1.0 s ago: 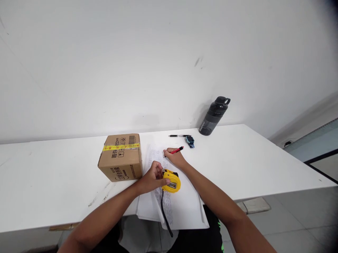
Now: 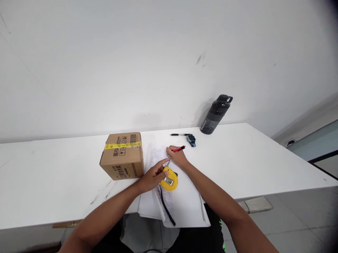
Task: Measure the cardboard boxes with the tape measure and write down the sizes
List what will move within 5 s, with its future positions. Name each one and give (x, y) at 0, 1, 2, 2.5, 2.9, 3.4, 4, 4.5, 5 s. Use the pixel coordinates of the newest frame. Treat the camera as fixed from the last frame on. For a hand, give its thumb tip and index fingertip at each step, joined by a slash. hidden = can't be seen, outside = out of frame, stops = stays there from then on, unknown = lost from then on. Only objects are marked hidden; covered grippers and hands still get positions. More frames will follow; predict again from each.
small printed cardboard box with yellow tape: (123, 155) (123, 155) (123, 155) (124, 155) (113, 184) (124, 188) (121, 182) (114, 188) (115, 184)
yellow tape measure: (170, 179) (167, 182) (163, 183) (173, 194) (108, 179) (88, 177) (143, 177) (86, 174) (92, 159)
red pen: (178, 149) (178, 149) hidden hidden hidden (133, 223) stops
left hand: (169, 172)/(170, 160) (169, 172)/(173, 166) (156, 182)/(150, 157) (119, 172)/(114, 151) (96, 209)/(96, 185) (90, 191)/(87, 176) (89, 191)/(88, 175) (88, 212)/(75, 199) (86, 176)/(87, 175)
right hand: (167, 149)/(173, 154) (168, 148)/(173, 154) (174, 173)/(167, 153) (179, 202)/(167, 184) (98, 190)/(108, 161) (87, 189)/(78, 172) (143, 187)/(137, 167) (82, 180)/(86, 155) (85, 167)/(89, 149)

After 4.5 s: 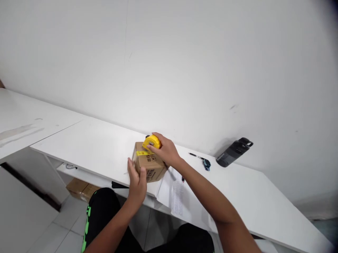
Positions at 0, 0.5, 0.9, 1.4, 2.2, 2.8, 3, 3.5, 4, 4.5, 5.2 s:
small printed cardboard box with yellow tape: (150, 163) (150, 161) (150, 160) (150, 159) (137, 161) (142, 169) (141, 167) (141, 160) (138, 153) stops
yellow tape measure: (152, 143) (150, 137) (171, 158) (174, 160) (157, 146) (132, 146) (141, 151) (180, 163) (182, 176) (194, 211) (192, 178)
red pen: (183, 179) (183, 179) (183, 179) (183, 179) (183, 179) (183, 179) (183, 179) (183, 179) (183, 179) (183, 179) (208, 155)
left hand: (144, 164)/(131, 157) (143, 145)/(140, 146) (143, 146)/(140, 146) (142, 146)/(140, 146) (118, 152)/(119, 153) (129, 156)/(125, 147) (129, 155)/(128, 148) (130, 153)/(128, 147) (143, 183)/(130, 168) (201, 225)/(204, 212) (198, 183)/(193, 181)
right hand: (151, 144)/(153, 132) (147, 139)/(149, 131) (167, 160)/(167, 150) (171, 163)/(172, 152) (159, 142)/(158, 143) (130, 152)/(129, 139) (139, 156)/(137, 144) (181, 168)/(179, 155) (187, 180)/(187, 163) (196, 165)/(193, 163) (194, 152)/(187, 158)

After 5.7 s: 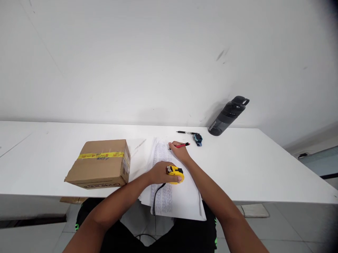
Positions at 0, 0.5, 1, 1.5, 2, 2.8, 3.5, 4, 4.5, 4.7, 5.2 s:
small printed cardboard box with yellow tape: (101, 163) (101, 163) (101, 163) (101, 163) (101, 163) (101, 163) (101, 163) (114, 184) (114, 171) (113, 170) (108, 184)
yellow tape measure: (175, 174) (175, 173) (174, 174) (174, 174) (175, 174) (167, 186) (67, 159) (81, 160) (137, 163) (141, 162) (113, 153)
red pen: (181, 145) (181, 146) (181, 145) (182, 145) (183, 144) (176, 153) (173, 160) stops
left hand: (182, 180)/(177, 176) (181, 180)/(177, 175) (181, 180)/(178, 175) (181, 180)/(178, 175) (181, 180)/(178, 175) (174, 195)/(173, 175) (68, 172)/(72, 164) (77, 175)/(84, 162) (81, 170)/(87, 160) (81, 170)/(86, 160) (85, 201)/(53, 190)
right hand: (169, 143)/(173, 150) (170, 143)/(173, 150) (171, 143)/(175, 150) (173, 142)/(178, 148) (173, 142)/(179, 148) (174, 150)/(176, 139) (59, 165)/(60, 150) (74, 167)/(73, 152) (132, 169)/(133, 154) (137, 169)/(137, 154) (102, 157)/(113, 139)

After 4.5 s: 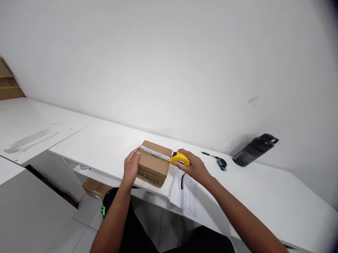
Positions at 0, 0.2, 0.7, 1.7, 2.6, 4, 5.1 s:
small printed cardboard box with yellow tape: (154, 163) (153, 161) (154, 169) (150, 169) (150, 168) (148, 172) (161, 173)
yellow tape measure: (180, 159) (183, 159) (167, 146) (148, 142) (168, 163) (186, 156) (152, 148)
left hand: (139, 152)/(140, 148) (139, 152)/(139, 147) (145, 172)/(129, 157) (145, 147)/(148, 148) (142, 153)/(145, 152) (128, 165)/(129, 159) (148, 163)/(143, 150)
right hand: (177, 161)/(177, 151) (180, 163)/(180, 152) (162, 146)/(167, 137) (145, 145)/(149, 134) (166, 168)/(164, 154) (185, 156)/(187, 149) (149, 154)/(147, 141)

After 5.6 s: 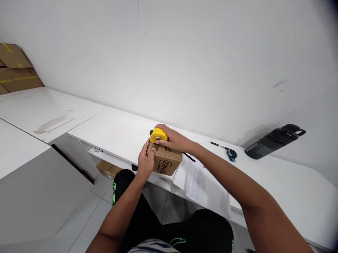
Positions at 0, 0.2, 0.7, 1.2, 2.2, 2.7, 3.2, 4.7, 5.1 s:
small printed cardboard box with yellow tape: (166, 159) (168, 161) (167, 152) (167, 160) (162, 138) stops
yellow tape measure: (158, 136) (166, 138) (201, 150) (165, 135) (227, 188) (207, 163) stops
red pen: (211, 157) (211, 157) (211, 157) (211, 157) (211, 157) (235, 137) (224, 138) (223, 141) (223, 141)
left hand: (153, 148)/(150, 139) (155, 147)/(154, 139) (156, 145)/(155, 137) (155, 145)/(153, 137) (231, 202)/(238, 193) (213, 168)/(212, 165) stops
right hand: (157, 142)/(154, 129) (165, 145)/(161, 132) (201, 156)/(198, 142) (163, 142)/(161, 129) (219, 155)/(211, 148) (215, 138)/(210, 142) (206, 142)/(204, 147) stops

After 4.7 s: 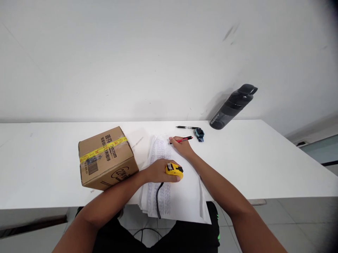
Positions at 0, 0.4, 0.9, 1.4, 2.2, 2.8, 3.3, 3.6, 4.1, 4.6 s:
small printed cardboard box with yellow tape: (107, 158) (107, 158) (107, 158) (107, 158) (99, 187) (62, 245) stops
yellow tape measure: (174, 171) (174, 171) (174, 171) (170, 173) (141, 186) (45, 230) (132, 178) (134, 176) outside (78, 239)
red pen: (183, 140) (183, 139) (185, 139) (172, 149) hidden hidden hidden hidden (165, 163) (165, 163)
left hand: (181, 181)/(181, 171) (181, 181)/(182, 171) (181, 181)/(182, 171) (180, 187)/(177, 169) (89, 209)/(92, 175) outside/(32, 243) (61, 192)/(67, 200) (64, 189)/(74, 195) (58, 161)/(63, 168) (104, 161)/(97, 166)
right hand: (170, 138)/(170, 144) (171, 137)/(171, 143) (172, 137)/(172, 144) (172, 146)/(170, 140) (148, 173)/(137, 172) outside/(54, 193) (129, 189)/(130, 159) (129, 189)/(129, 161) outside outside

